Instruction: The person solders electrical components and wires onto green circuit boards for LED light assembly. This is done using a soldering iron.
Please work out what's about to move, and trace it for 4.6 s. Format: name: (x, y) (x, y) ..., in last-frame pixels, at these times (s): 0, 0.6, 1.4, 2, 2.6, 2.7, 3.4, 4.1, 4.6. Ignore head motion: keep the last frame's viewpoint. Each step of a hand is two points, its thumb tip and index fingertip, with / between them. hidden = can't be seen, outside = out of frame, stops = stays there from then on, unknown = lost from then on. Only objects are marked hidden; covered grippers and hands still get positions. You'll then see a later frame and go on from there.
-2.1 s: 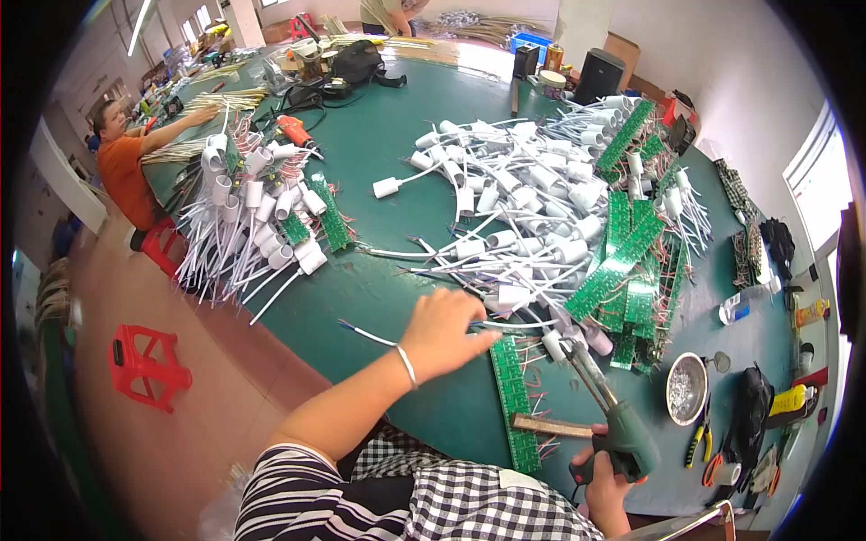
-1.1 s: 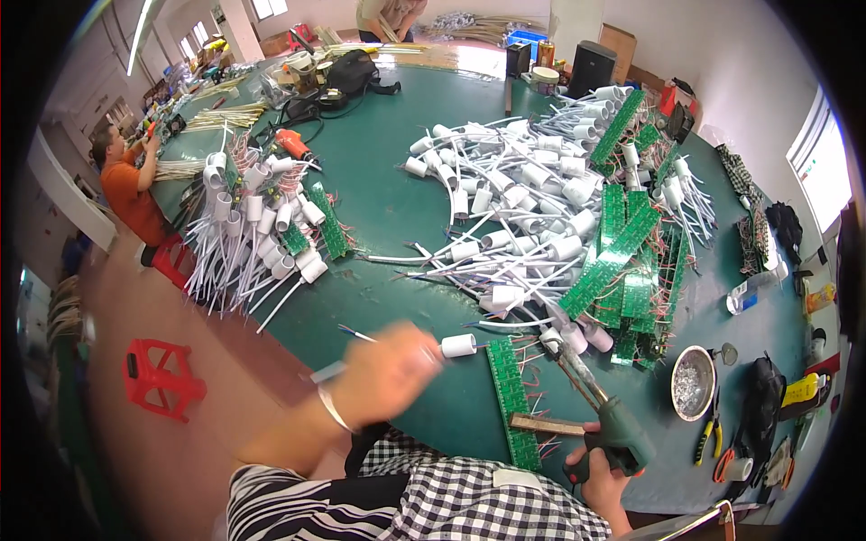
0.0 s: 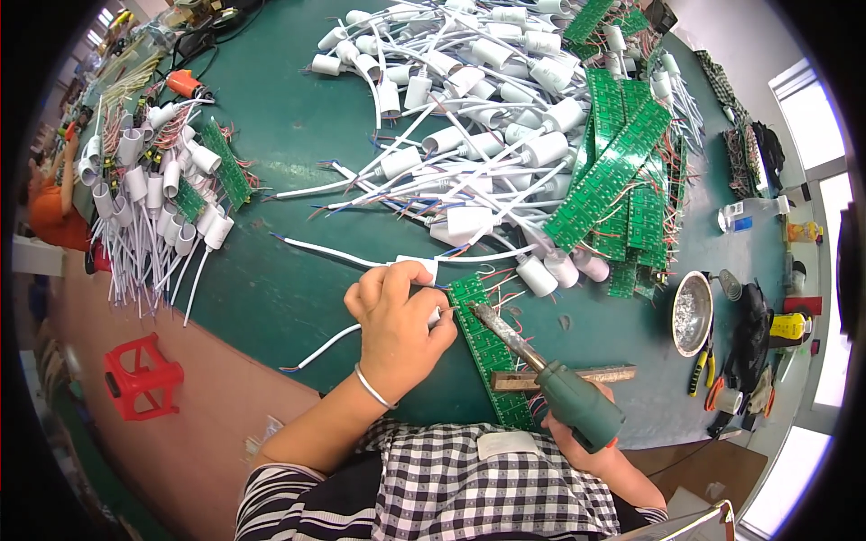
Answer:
green soldering gun: (559, 383) (549, 379) (559, 378) (559, 377) (548, 374) (568, 370) (615, 377) (617, 369) (600, 381)
white lamp socket with cable: (432, 316) (432, 314) (430, 315) (430, 311) (433, 311) (432, 312) (433, 299) (433, 286) (433, 286)
left hand: (441, 314)/(438, 312) (442, 314)/(441, 311) (440, 317)/(441, 307) (440, 310)/(438, 306) (440, 311)/(441, 306) (440, 311)/(441, 306) (459, 277)/(450, 274) (467, 92)/(451, 72) (447, 370)/(452, 345)
right hand: (541, 425)/(543, 402) (539, 422)/(538, 401) (540, 421)/(543, 399) (540, 419)/(542, 398) (537, 417)/(540, 395) (545, 414)/(547, 393) (588, 409)/(596, 381) (588, 408)/(594, 378) (573, 420)/(577, 384)

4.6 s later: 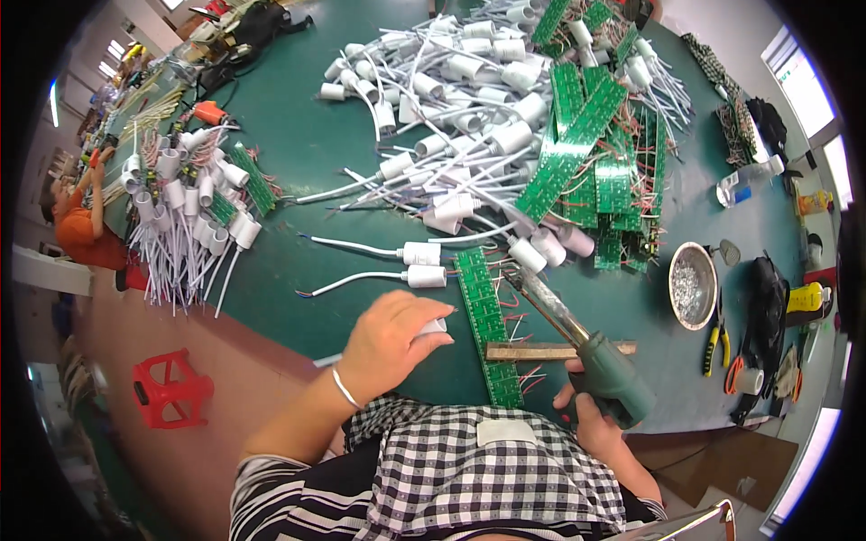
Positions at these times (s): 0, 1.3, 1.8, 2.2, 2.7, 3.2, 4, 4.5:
green soldering gun: (597, 356) (561, 368) (552, 366) (569, 365) (554, 365) (558, 362) (573, 360) (624, 348)
white lamp socket with cable: (430, 327) (445, 305) (445, 304) (445, 305) (446, 303) (448, 303) (444, 301) (438, 290)
left hand: (445, 342)/(446, 316) (454, 302)/(451, 302) (454, 303)/(451, 303) (456, 302)/(451, 302) (455, 301)/(450, 301) (454, 300)/(451, 299) (454, 296)/(450, 296) (526, 122)/(502, 109)
right hand: (572, 396)/(574, 360) (543, 409)/(545, 387) (552, 395)/(548, 382) (548, 406)/(553, 383) (538, 408)/(542, 385) (550, 395)/(547, 376) (557, 398)/(563, 366) (602, 384)/(606, 355)

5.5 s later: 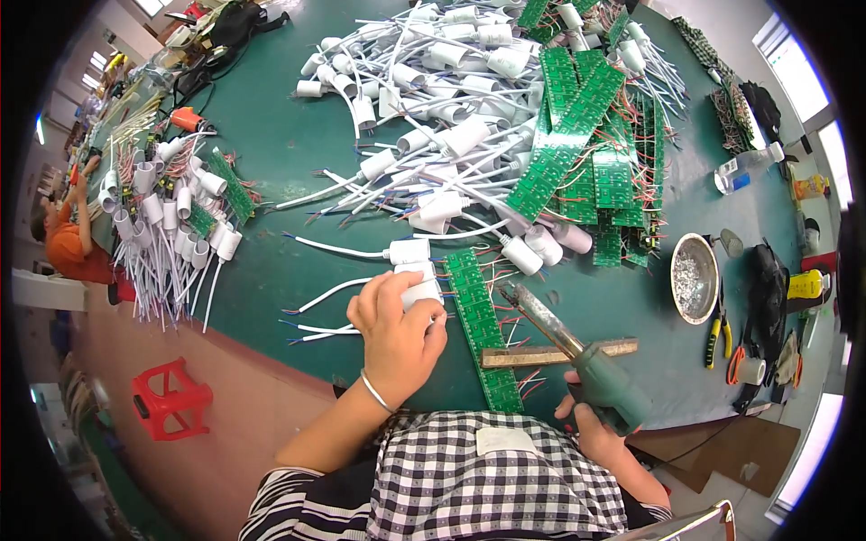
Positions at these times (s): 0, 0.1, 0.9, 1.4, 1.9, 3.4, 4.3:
green soldering gun: (593, 365) (586, 367) (566, 384) (557, 384) (565, 381) (554, 376) (728, 351)
right hand: (570, 403)/(569, 376) (567, 405)/(566, 383) (550, 425)/(553, 399) (548, 423)/(551, 398) (549, 421)/(552, 400) (543, 419)/(544, 398) (695, 374)/(703, 358)

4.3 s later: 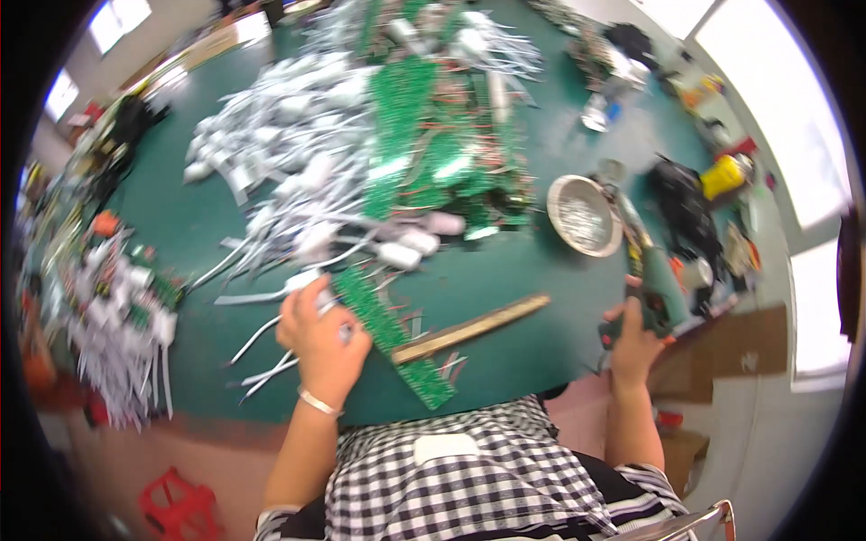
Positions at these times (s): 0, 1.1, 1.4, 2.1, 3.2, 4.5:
green soldering gun: (654, 268) (597, 286) (542, 312) (519, 339) (515, 342) (511, 348)
white lamp socket with cable: hidden (324, 241) (353, 367) (357, 354) (365, 353) (368, 354)
left hand: (353, 330)/(348, 329) (346, 267)/(337, 239) (363, 366)/(362, 357) (370, 355)/(366, 347) stops
right hand: (628, 303)/(631, 285) (582, 330)/(577, 297) (529, 354)/(517, 324) (515, 378)/(509, 364) (515, 380)/(510, 366) (518, 386)/(512, 358)

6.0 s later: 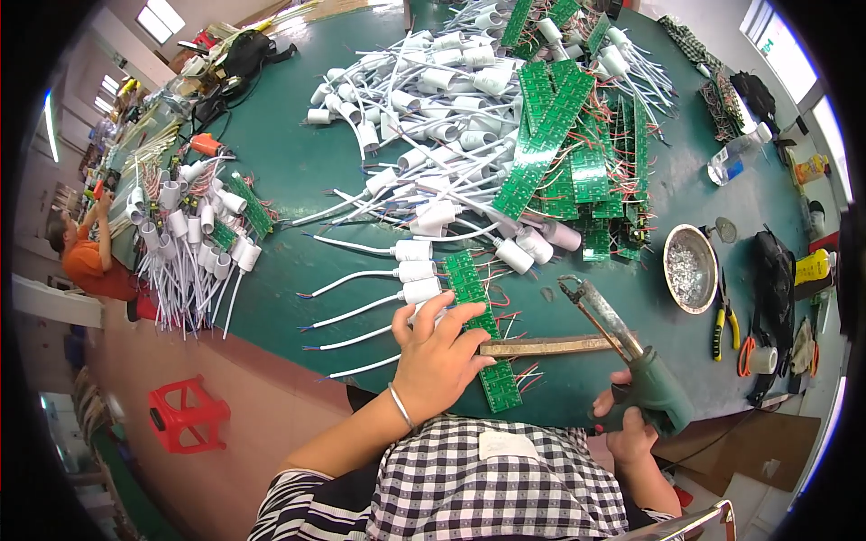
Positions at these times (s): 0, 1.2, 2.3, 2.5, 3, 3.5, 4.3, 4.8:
green soldering gun: (645, 368) (645, 357) (644, 346) (640, 343) (642, 355) (638, 368) (583, 403) (562, 401)
white lamp socket with cable: (428, 311) (428, 311) (428, 311) (428, 311) (428, 311) (436, 297) stops
white lamp socket with cable: hidden (438, 325) (438, 325) (438, 325) (438, 325) (443, 322) (464, 302) (464, 302)
white lamp socket with cable: hidden hidden hidden hidden (335, 180) (417, 341) (442, 344) (444, 342)
flat brown bar: (552, 346) (538, 315) stops
left hand: (482, 362)/(482, 340) (447, 205)/(432, 148) (301, 188)/(301, 153) (339, 109)/(318, 115) (352, 202)/(359, 193) (427, 348)/(434, 342) (459, 344)/(459, 340) (459, 343)/(456, 339)
right hand: (633, 411)/(617, 371) (629, 399)/(624, 362) (630, 387)/(624, 352) (626, 386)/(619, 351) (623, 395)/(614, 361) (622, 408)/(616, 367) (567, 436)/(567, 417) (551, 434)/(557, 410)

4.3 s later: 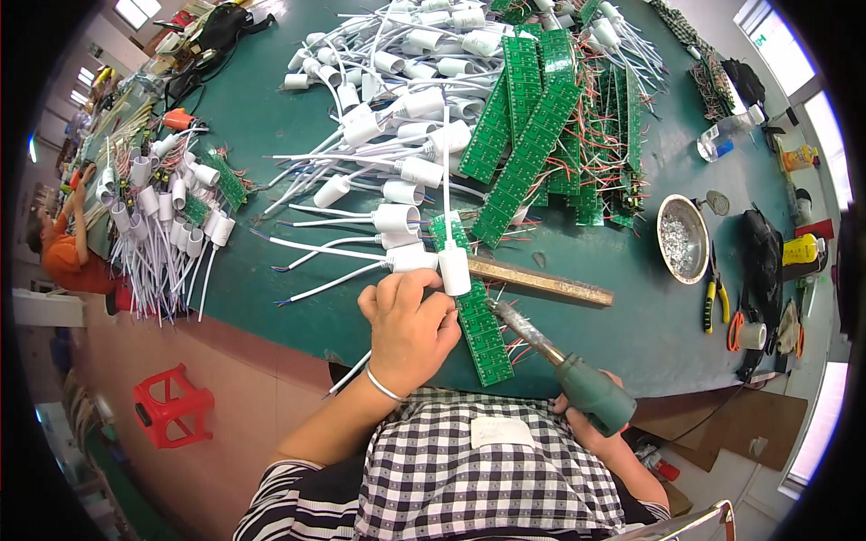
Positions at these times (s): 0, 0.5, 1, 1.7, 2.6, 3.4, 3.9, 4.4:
green soldering gun: (576, 376) (556, 374) (555, 374) (581, 368) (554, 377) (579, 374) (606, 362) (612, 363)
left hand: (447, 316)/(448, 311) (447, 314)/(444, 310) (447, 315)/(446, 308) (445, 321)/(446, 309) (447, 319)/(448, 317) (444, 323)/(445, 311) (417, 318)/(430, 303) (365, 111)/(357, 91)
right hand: (562, 410)/(561, 391) (545, 408)/(551, 383) (543, 410)/(550, 386) (559, 404)/(562, 379) (541, 414)/(550, 384) (559, 403)/(560, 386) (583, 398)/(583, 365) (592, 401)/(592, 365)

